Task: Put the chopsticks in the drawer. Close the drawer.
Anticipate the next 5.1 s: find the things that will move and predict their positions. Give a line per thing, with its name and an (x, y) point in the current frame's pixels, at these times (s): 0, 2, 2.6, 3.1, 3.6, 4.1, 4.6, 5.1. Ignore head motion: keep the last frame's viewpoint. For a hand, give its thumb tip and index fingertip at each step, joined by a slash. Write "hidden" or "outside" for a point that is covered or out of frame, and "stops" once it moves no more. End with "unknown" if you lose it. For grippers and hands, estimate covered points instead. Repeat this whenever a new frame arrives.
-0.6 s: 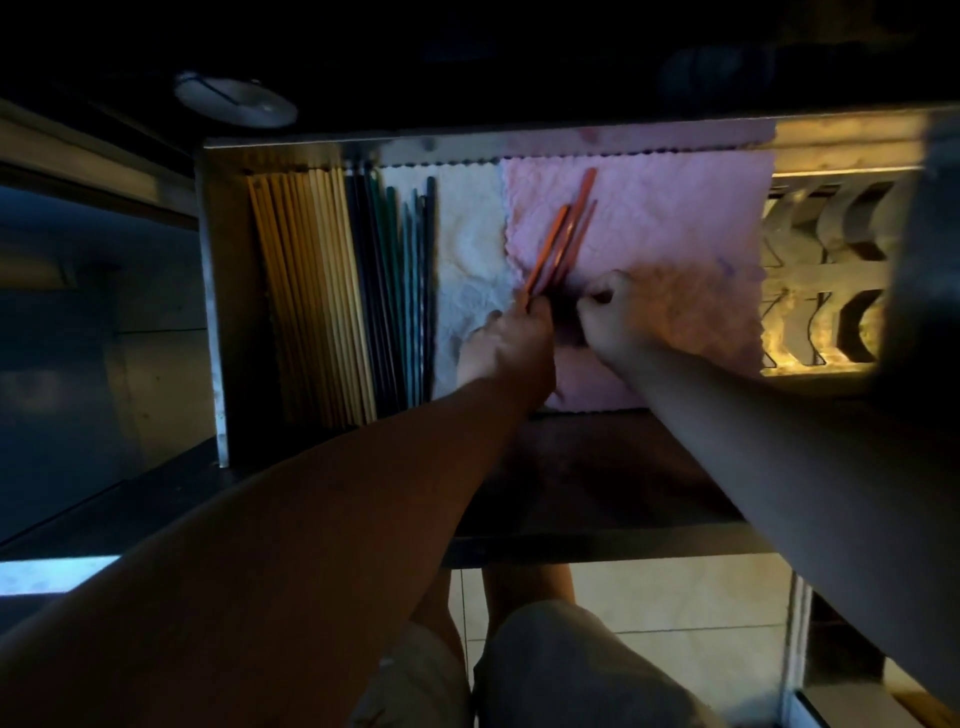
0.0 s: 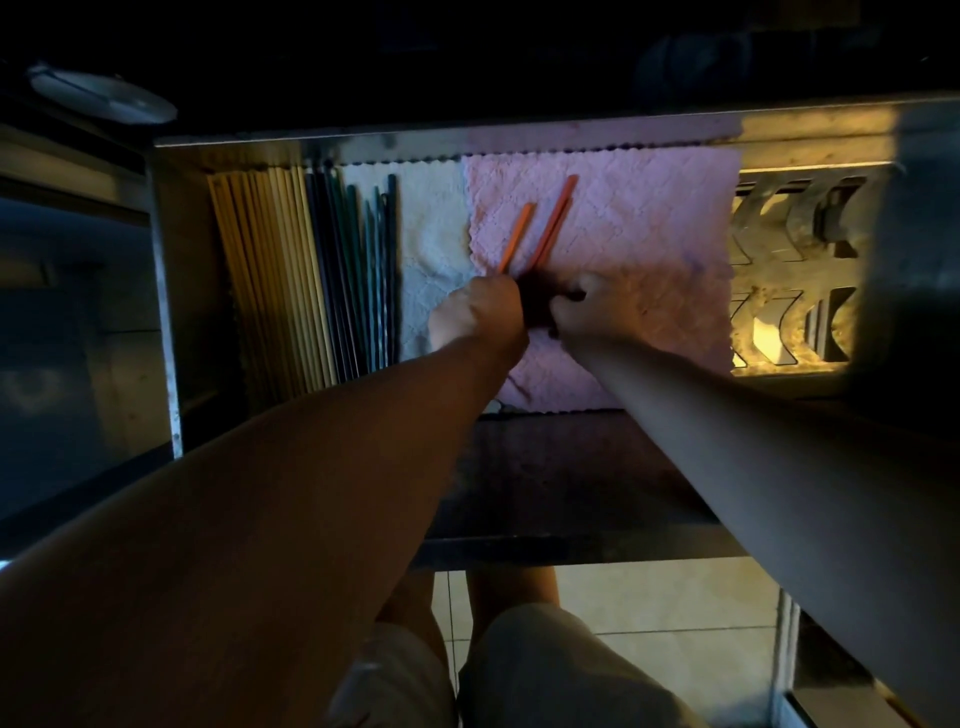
red-orange chopsticks: (521, 278) (398, 299) (378, 300) stops
stainless steel drawer: (555, 353) (555, 353) (555, 353) (555, 353) (555, 353) (555, 353) (613, 314) (612, 251)
left hand: (495, 306)/(486, 287) (385, 332)/(408, 266) (363, 343)/(378, 269) (379, 367)/(357, 290) (370, 547)/(339, 425) (377, 696)/(376, 637) (292, 550)/(429, 540) (195, 435)/(410, 419)
right hand: (552, 298)/(547, 300) (432, 275)/(435, 278) (417, 271)/(417, 277) (418, 309)/(436, 291) (465, 520)/(506, 394) (646, 692)/(654, 571) (942, 511)/(664, 516) outside/(694, 393)

